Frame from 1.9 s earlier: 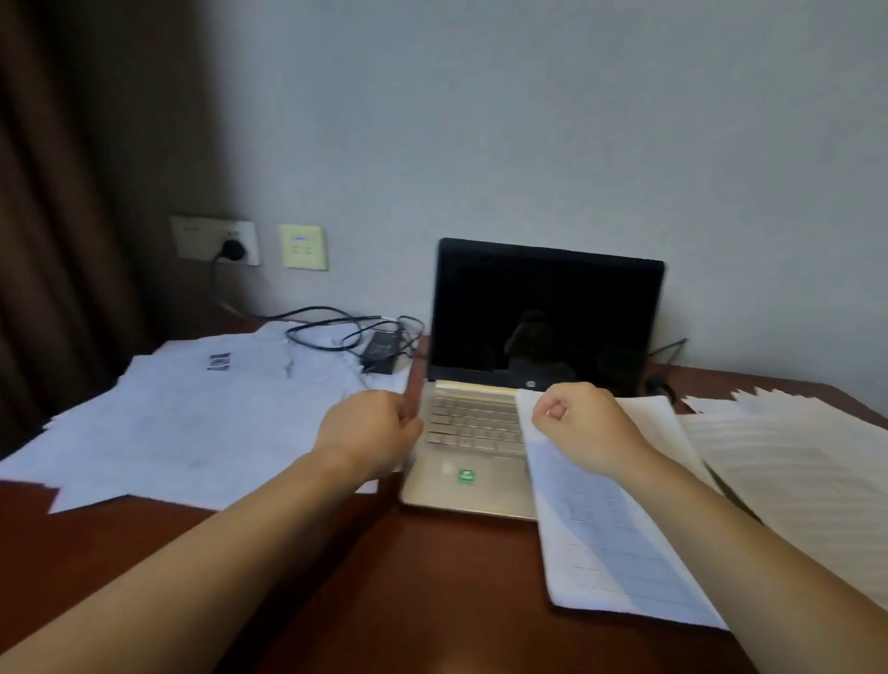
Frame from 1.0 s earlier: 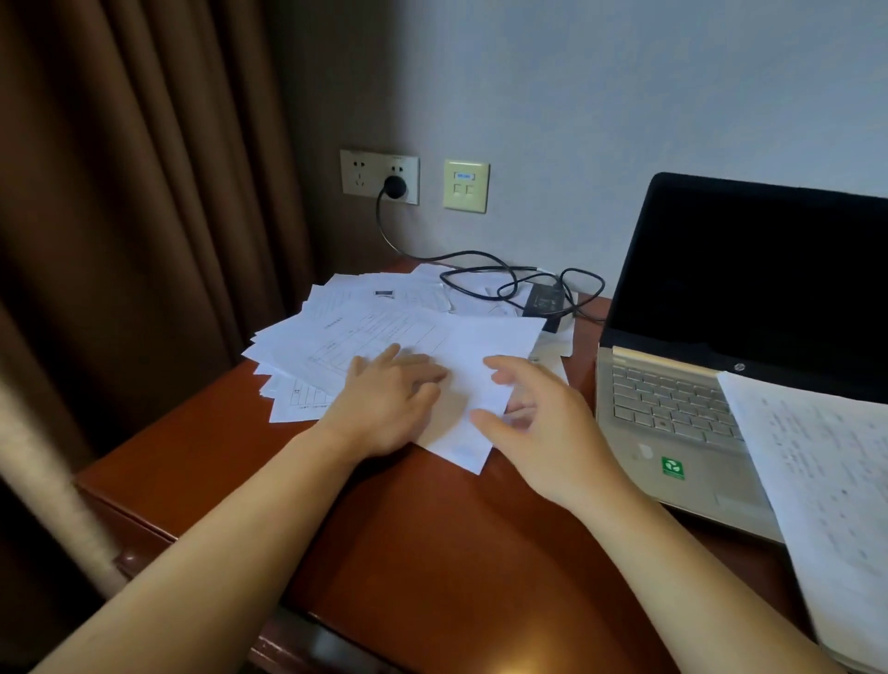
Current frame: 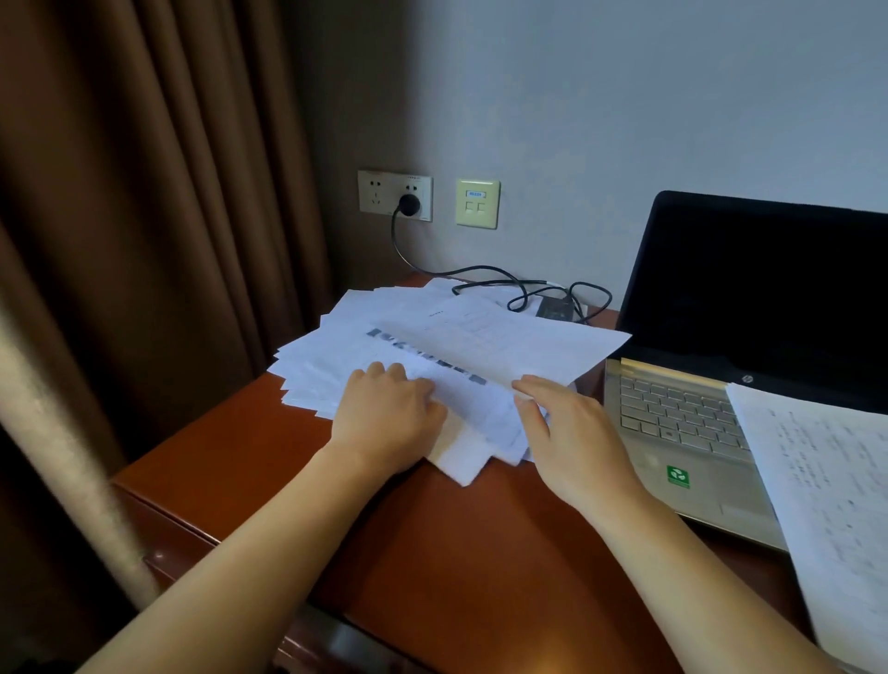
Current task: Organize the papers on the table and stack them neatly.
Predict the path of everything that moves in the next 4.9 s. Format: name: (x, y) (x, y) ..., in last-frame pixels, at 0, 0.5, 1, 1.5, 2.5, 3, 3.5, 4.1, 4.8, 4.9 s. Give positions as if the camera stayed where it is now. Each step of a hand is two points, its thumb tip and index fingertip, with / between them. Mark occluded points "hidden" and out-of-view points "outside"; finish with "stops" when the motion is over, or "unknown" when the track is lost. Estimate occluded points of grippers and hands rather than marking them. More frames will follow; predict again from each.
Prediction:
bunch of white sheets with a printed form on top: (486, 347) (503, 354) (494, 365) (486, 362) (487, 358) (505, 357) (469, 350) (463, 309) (462, 339) (458, 333)
left hand: (429, 393)/(419, 400) (478, 441)/(476, 398) (479, 429)/(478, 414) (473, 427)/(485, 407) (472, 394)/(449, 388) (475, 459)/(480, 439) (468, 403)/(470, 404) (444, 398)/(425, 377) (473, 404)/(468, 411) (473, 411)/(471, 414)
right hand: (523, 397)/(511, 383) (541, 417)/(529, 404) (559, 403)/(533, 397) (564, 423)/(543, 407) (536, 394)/(533, 408) (535, 401)/(551, 427) (484, 426)/(498, 435) (552, 386)/(569, 405) (542, 390)/(534, 388) (545, 393)/(531, 383)

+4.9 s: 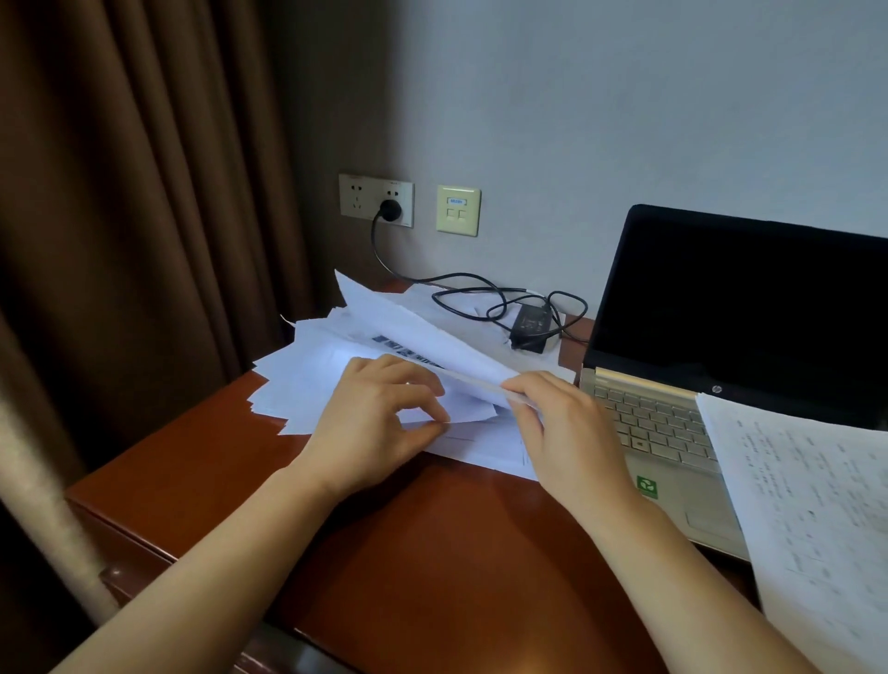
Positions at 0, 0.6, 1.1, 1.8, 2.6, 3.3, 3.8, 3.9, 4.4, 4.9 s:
bunch of white sheets with a printed form on top: (430, 343) (433, 358) (509, 267) (546, 325) (496, 271) (468, 387) (468, 257) (465, 244) (472, 256) (466, 267)
left hand: (446, 422)/(444, 425) (456, 413)/(446, 406) (465, 348)/(424, 260) (451, 313)/(439, 312) (451, 343)/(468, 336) (396, 416)/(405, 402) (402, 316)/(399, 279) (406, 284)/(397, 261) (402, 224)/(391, 200) (382, 236)/(370, 218)
right hand: (518, 403)/(505, 393) (494, 412)/(493, 394) (605, 311)/(606, 312) (620, 354)/(622, 340) (497, 327)/(469, 314) (404, 469)/(401, 429) (524, 313)/(540, 286) (525, 303)/(539, 281) (520, 303)/(531, 275) (529, 242)/(555, 217)

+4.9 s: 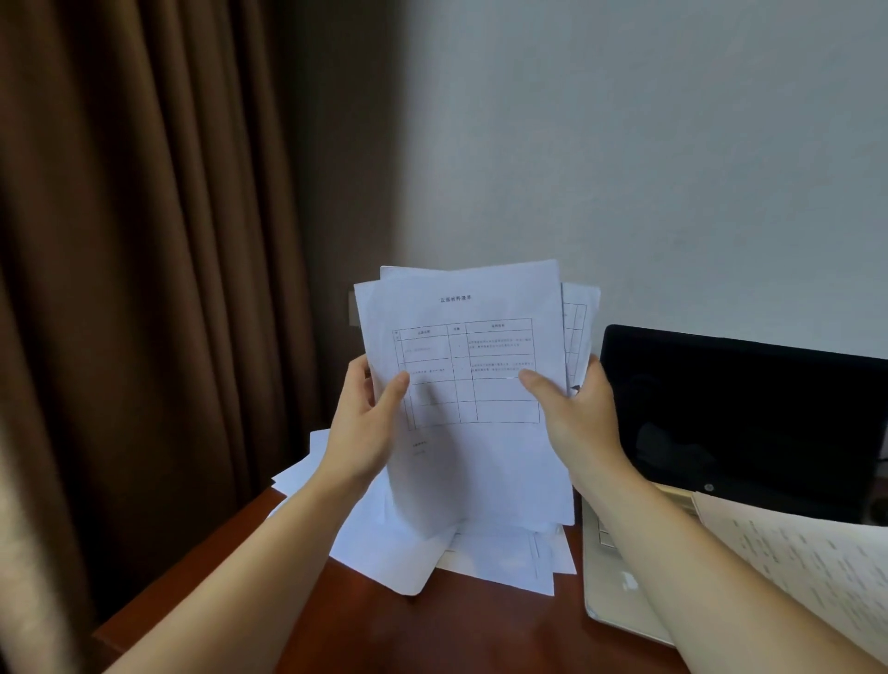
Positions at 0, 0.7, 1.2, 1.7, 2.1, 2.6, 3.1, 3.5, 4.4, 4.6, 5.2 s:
bunch of white sheets with a printed form on top: (475, 396) (478, 408) (474, 405) (668, 483) (846, 645) (832, 663) (837, 665) (807, 611) stops
bunch of white sheets with a large printed grid: (382, 542) (382, 542) (382, 542) (382, 542) (382, 542) (382, 542) (382, 542) (382, 542) (415, 481) (426, 473) (474, 465)
left hand: (401, 370)/(390, 352) (394, 373)/(391, 355) (397, 384)/(403, 372) (580, 434)/(595, 442) (733, 558)/(738, 591) (742, 571)/(733, 590) (753, 568)/(735, 577) (718, 531)/(687, 560) (443, 540)/(428, 487) (427, 537)/(429, 498) (424, 500)/(433, 497)
right hand: (525, 371)/(545, 349) (529, 386)/(552, 358) (538, 403)/(530, 368) (783, 481)/(759, 456) outside outside outside outside/(883, 556) (478, 537)/(471, 490) (479, 538)/(470, 483) (496, 518)/(486, 474)

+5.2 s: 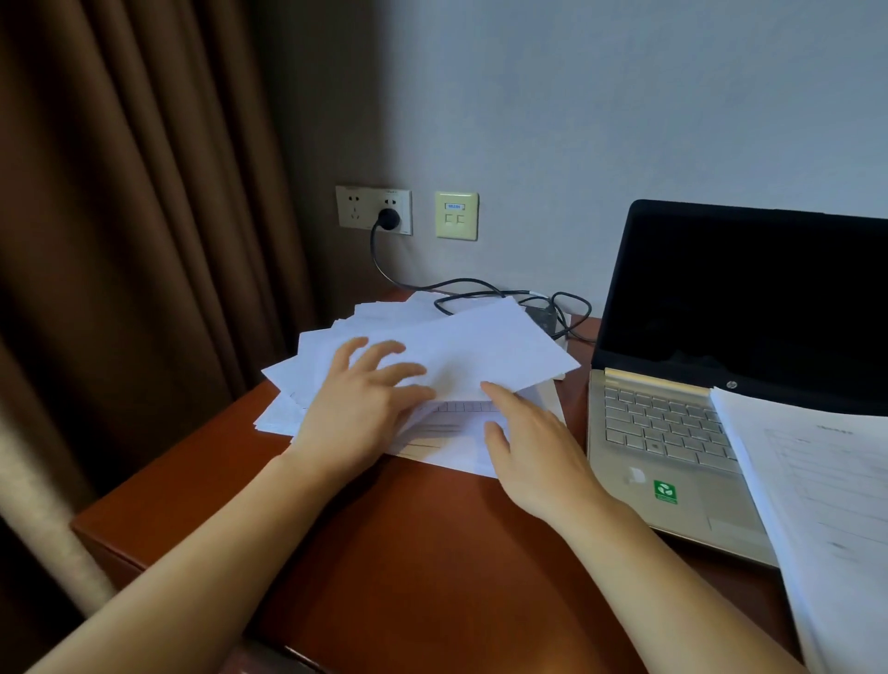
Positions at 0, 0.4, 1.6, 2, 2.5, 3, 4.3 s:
bunch of white sheets with a large printed grid: (465, 354) (472, 354) (470, 363) (438, 337) (440, 364) (453, 371) (449, 374)
left hand: (413, 397)/(425, 395) (433, 419)/(414, 395) (415, 396)/(419, 394) (441, 418)/(412, 421) (409, 412)/(389, 435) (433, 431)/(419, 443) (399, 427)/(400, 435)
right hand: (492, 414)/(483, 370) (496, 419)/(505, 349) (513, 398)/(498, 387) (507, 398)/(524, 398) (494, 409)/(485, 356) (495, 416)/(489, 401) (484, 404)/(476, 410)

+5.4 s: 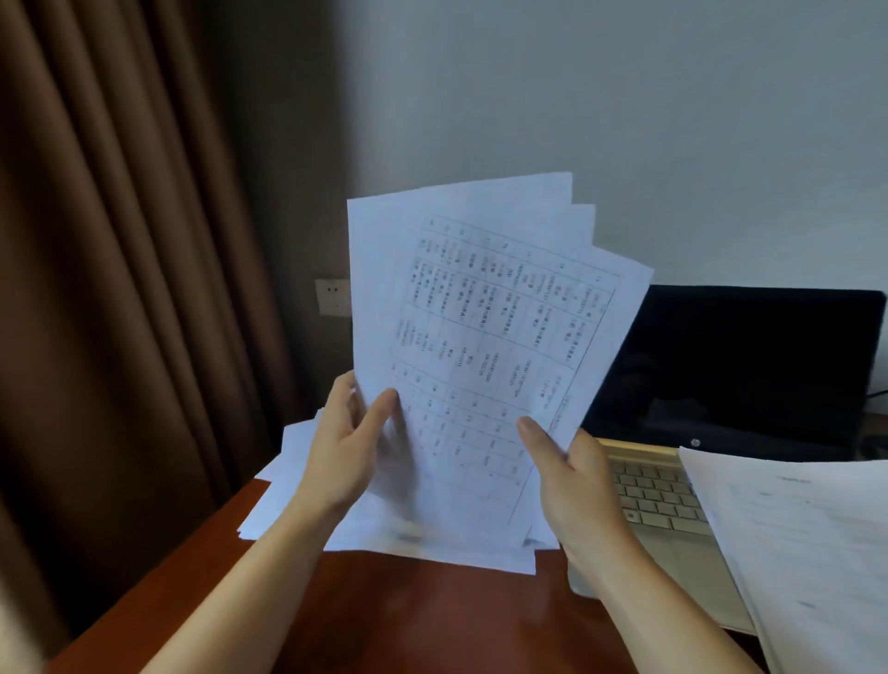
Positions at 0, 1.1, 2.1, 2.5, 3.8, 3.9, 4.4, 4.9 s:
bunch of white sheets with a large printed grid: (479, 361) (468, 393) (465, 384) (517, 428) (862, 618) (865, 619) (815, 573) (815, 573)
few white sheets with fine print and a gray figure: (298, 479) (298, 479) (298, 479) (298, 479) (298, 479) (298, 479) (298, 479) (368, 491)
left hand: (386, 392)/(379, 372) (402, 424)/(359, 365) (400, 419)/(396, 391) (452, 421)/(454, 411) (750, 536)/(737, 555) (750, 537)/(738, 554) (719, 515)/(680, 548) (443, 496)/(418, 450)
right hand: (523, 421)/(514, 395) (514, 444)/(543, 389) (509, 455)/(515, 407) (589, 416)/(581, 395) outside outside (863, 546)/outside (505, 506)/(505, 508)

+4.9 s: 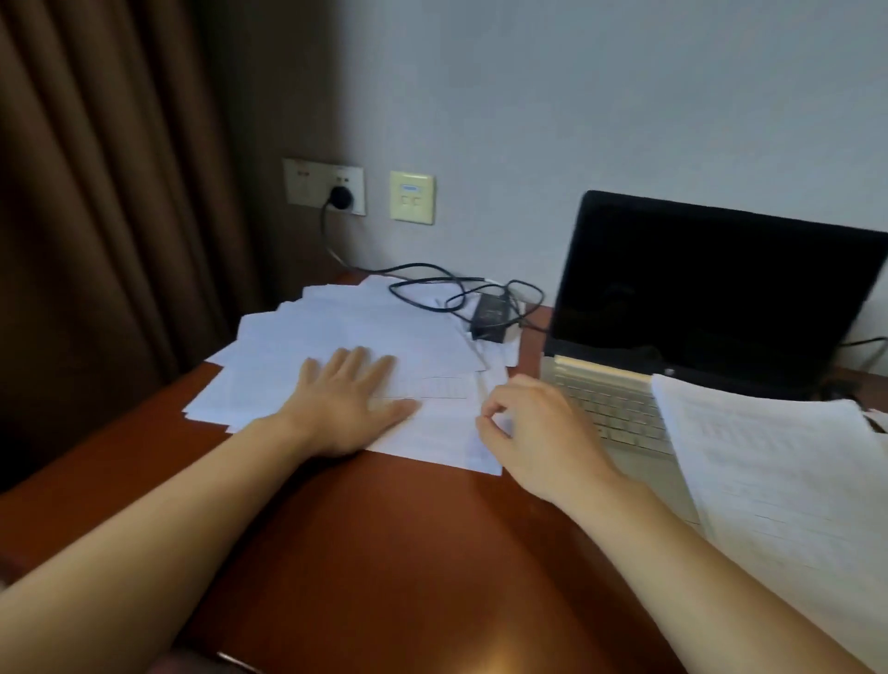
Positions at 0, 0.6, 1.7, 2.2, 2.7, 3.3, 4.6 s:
few white sheets with fine print and a gray figure: (340, 361) (337, 345) (381, 300) (345, 315) (402, 250) (389, 253) (536, 229)
left hand: (414, 396)/(391, 351) (406, 384)/(378, 398) (390, 408)/(386, 408) (395, 363)/(392, 367) (384, 385)/(372, 374) (372, 379)/(362, 390) (411, 387)/(394, 367)
right hand: (480, 409)/(479, 412) (434, 414)/(438, 378) (472, 387)/(457, 311) (436, 384)/(431, 378) (471, 354)/(478, 381) (471, 350)/(474, 367) (560, 308)/(570, 296)

